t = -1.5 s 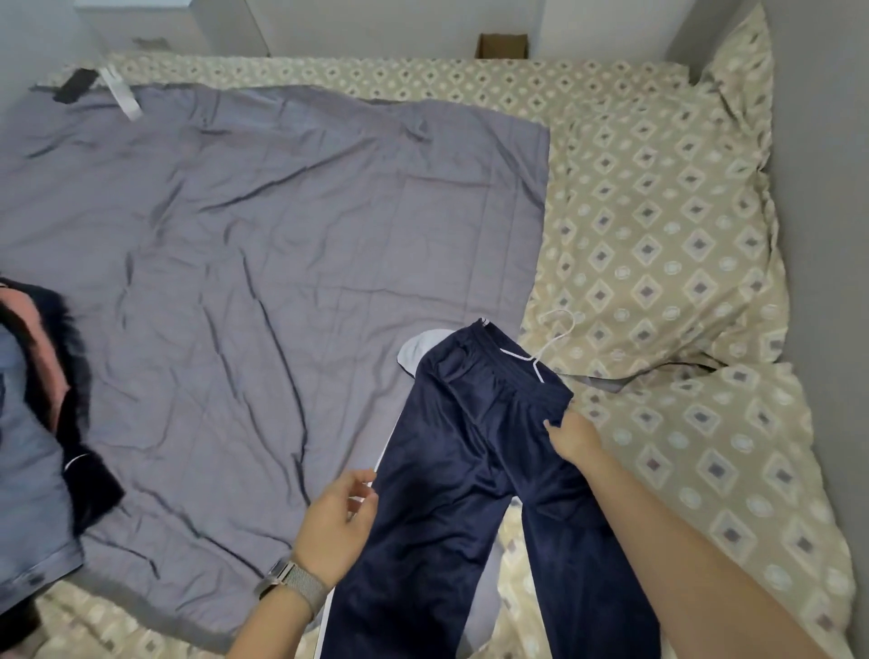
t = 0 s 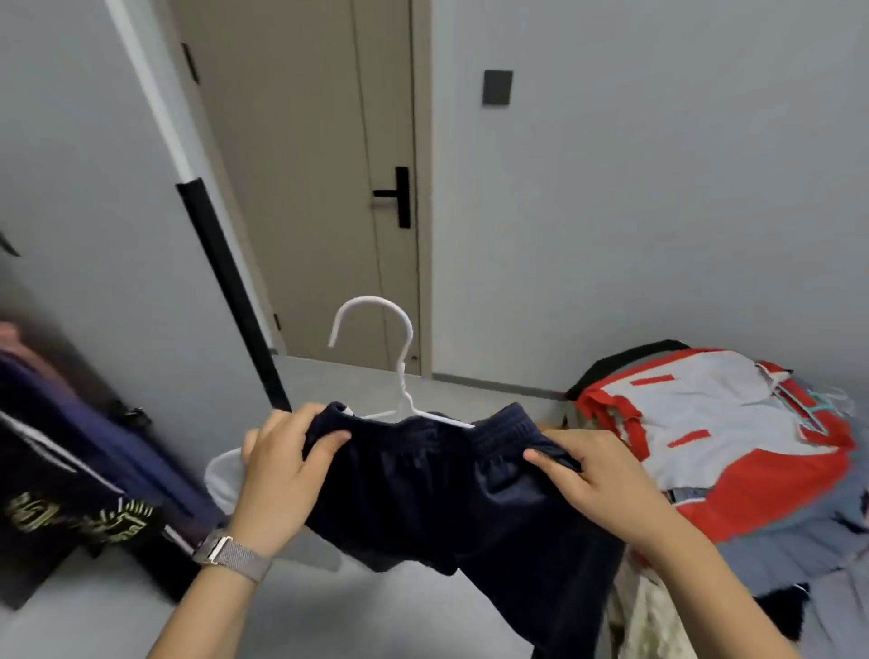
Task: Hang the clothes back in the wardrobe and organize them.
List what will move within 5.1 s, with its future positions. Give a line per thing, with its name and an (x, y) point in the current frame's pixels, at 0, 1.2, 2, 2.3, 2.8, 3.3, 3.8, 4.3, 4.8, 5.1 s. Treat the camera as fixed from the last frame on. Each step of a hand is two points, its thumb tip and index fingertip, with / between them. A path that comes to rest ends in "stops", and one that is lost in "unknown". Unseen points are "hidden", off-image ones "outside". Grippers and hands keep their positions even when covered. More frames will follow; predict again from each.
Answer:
navy track pants on white hanger: (448, 496) outside outside outside outside outside outside outside hidden hidden
left hand: (348, 429)/(349, 422) outside outside outside outside outside outside (292, 399)/(311, 385) (552, 430)/(558, 405) (605, 388)/(606, 363)
right hand: (523, 445)/(541, 465) outside outside outside outside outside (74, 389)/(80, 379) (349, 432)/(360, 436) (645, 508)/(673, 492) (696, 466)/(729, 464)

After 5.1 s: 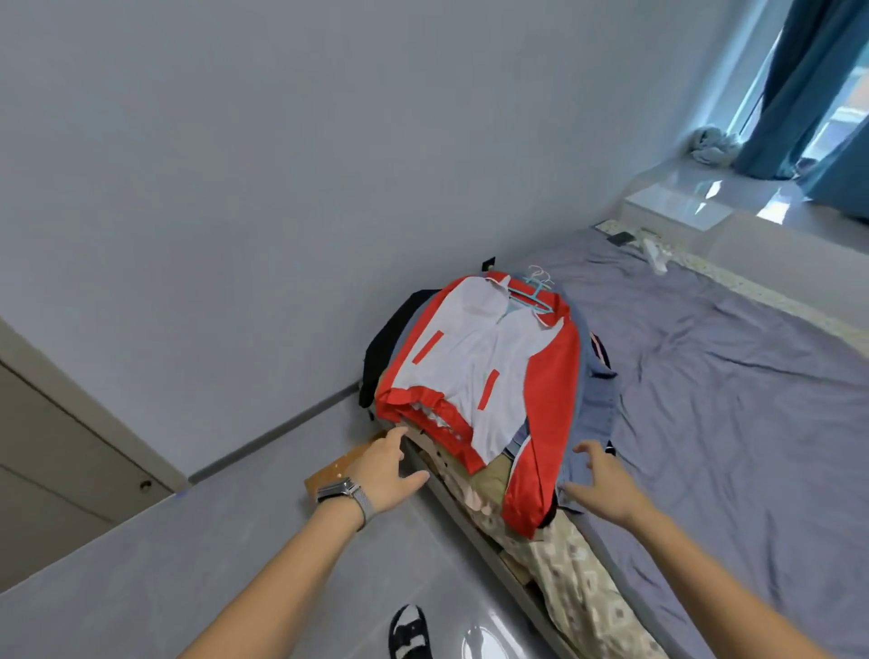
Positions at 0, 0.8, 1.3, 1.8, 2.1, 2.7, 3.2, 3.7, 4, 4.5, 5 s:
red and white jacket on blue hanger: (482, 374) (482, 374) (497, 370) (494, 373) (496, 348) (494, 352) (498, 348) (503, 344) (497, 354) (393, 489) outside
blue denim jacket on peach hanger: (592, 408) (592, 408) (592, 408) (592, 408) (592, 408) (506, 369) (480, 349) (484, 351) (463, 363) (347, 453) (195, 610)
left hand: (430, 469)/(407, 423) (444, 305)/(435, 297) (480, 285)/(474, 278) (484, 283)/(478, 276) (494, 260)/(486, 255) (493, 268)/(480, 283) (494, 272)/(483, 275) (495, 259)/(481, 265) (462, 272)/(445, 292) (349, 418)/(319, 442) (271, 631)/outside
right hand: (561, 489)/(575, 455) (528, 347)/(538, 344) (544, 318)/(548, 318) (531, 307)/(539, 317) (524, 295)/(534, 303) (546, 300)/(561, 300) (537, 267)/(542, 293) (541, 259)/(540, 286) (510, 259)/(506, 263) (401, 386)/(405, 376) (294, 541)/(297, 529)

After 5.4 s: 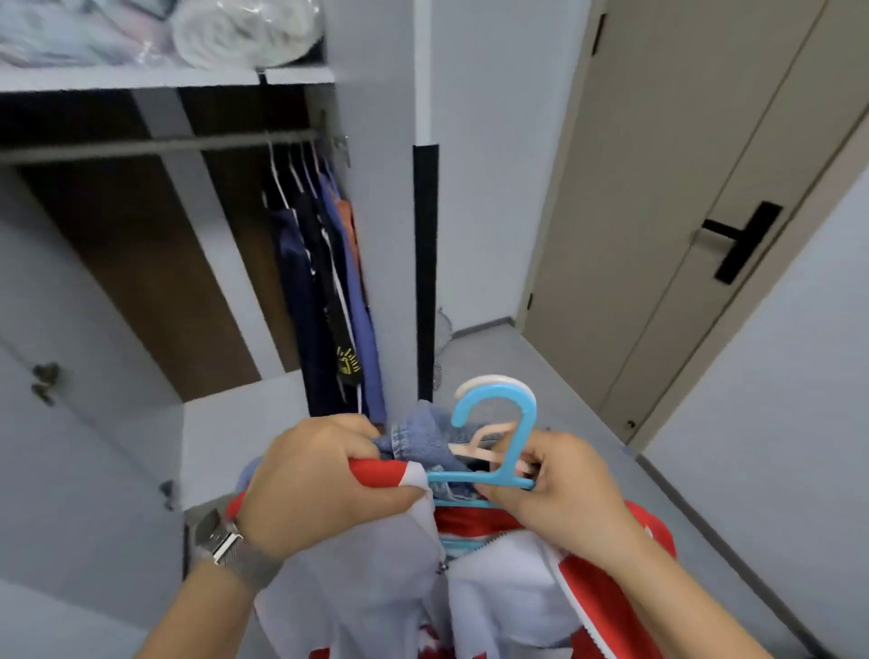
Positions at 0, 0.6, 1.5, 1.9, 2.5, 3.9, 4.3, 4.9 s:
red and white jacket on blue hanger: (448, 591) outside (57, 297) (14, 237) (13, 270) outside outside hidden
blue denim jacket on peach hanger: (421, 442) (71, 448) (71, 262) (75, 224) (46, 250) (50, 253) (74, 259) hidden
left hand: (419, 491)/(373, 484) (73, 419)/(38, 432) (129, 280)/(142, 291) (37, 197)/(55, 221) (1, 199)/(3, 213) (44, 230)/(50, 228) (187, 252)/(192, 241) (397, 366)/(413, 367)
right hand: (475, 489)/(465, 466) (107, 453)/(94, 453) (110, 281)/(110, 280) (43, 204)/(26, 205) (42, 196)/(32, 189) (119, 252)/(117, 234) (253, 271)/(258, 266) (423, 399)/(436, 395)

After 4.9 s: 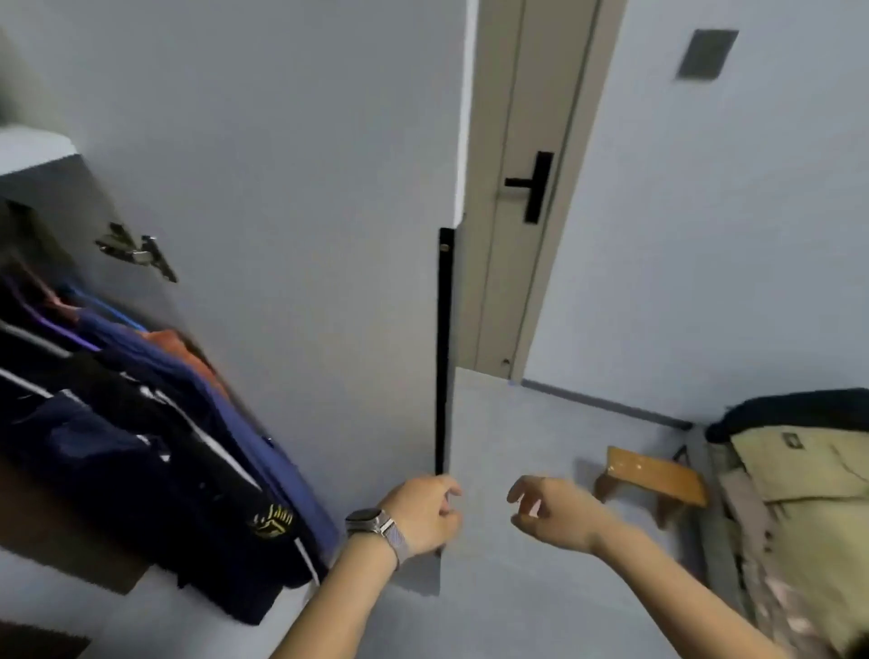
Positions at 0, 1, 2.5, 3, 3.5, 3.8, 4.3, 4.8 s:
tan and black jacket on white hanger: (808, 503) (808, 503) (808, 503) (868, 554) outside outside outside outside
left hand: (460, 504)/(463, 486) outside outside outside outside outside outside outside
right hand: (511, 513)/(507, 495) outside outside outside outside outside outside outside

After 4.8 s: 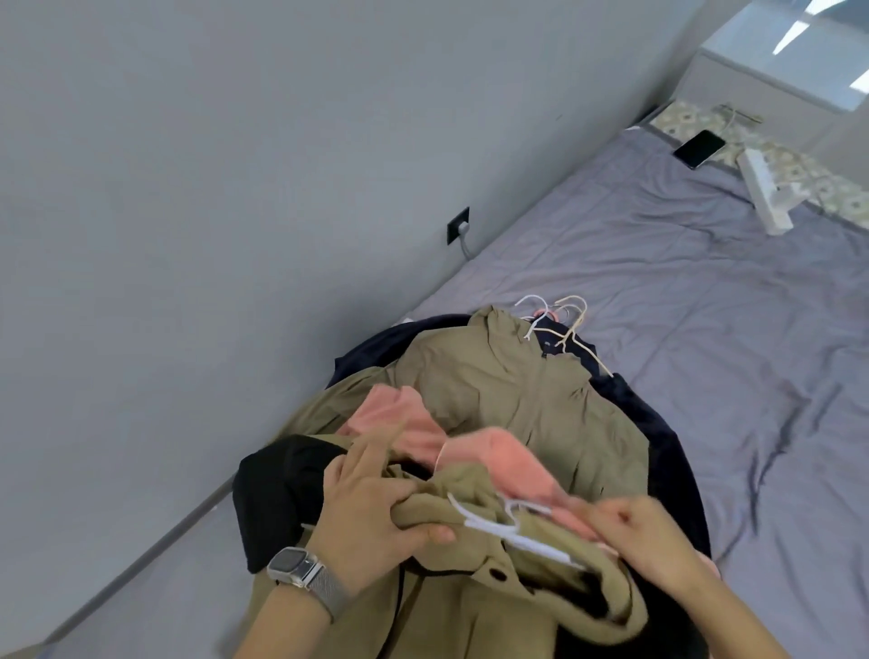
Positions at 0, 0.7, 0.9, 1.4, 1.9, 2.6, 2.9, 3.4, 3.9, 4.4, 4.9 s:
tan and black jacket on white hanger: (468, 584) outside outside hidden hidden hidden hidden hidden hidden hidden hidden
pink collared shirt on white hanger: (475, 455) outside outside hidden hidden hidden hidden hidden hidden hidden hidden

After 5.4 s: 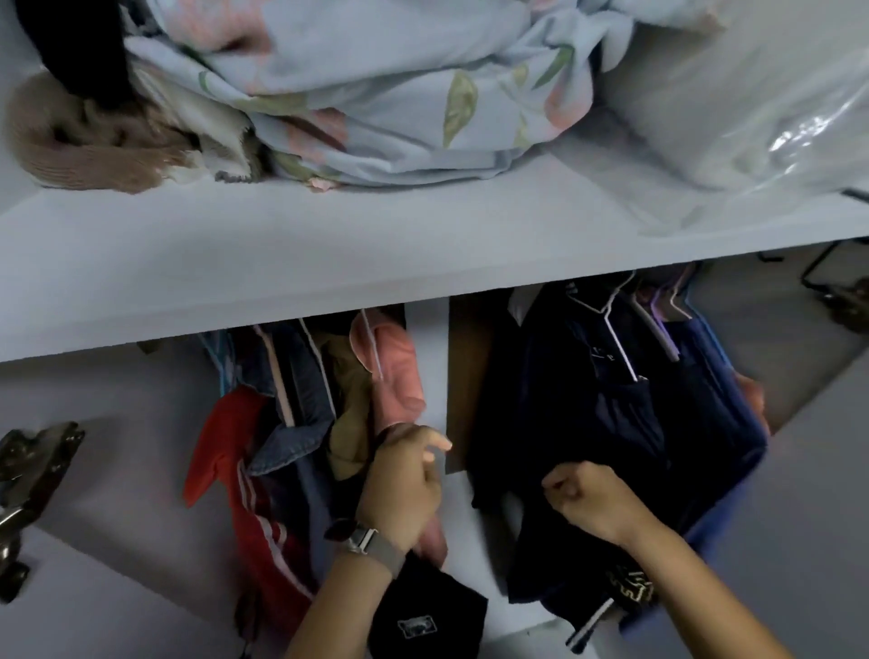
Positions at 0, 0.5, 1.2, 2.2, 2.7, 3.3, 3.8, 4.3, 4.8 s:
left hand: (414, 466)/(448, 450) outside/(835, 644) unknown
right hand: (549, 499)/(537, 495) outside unknown

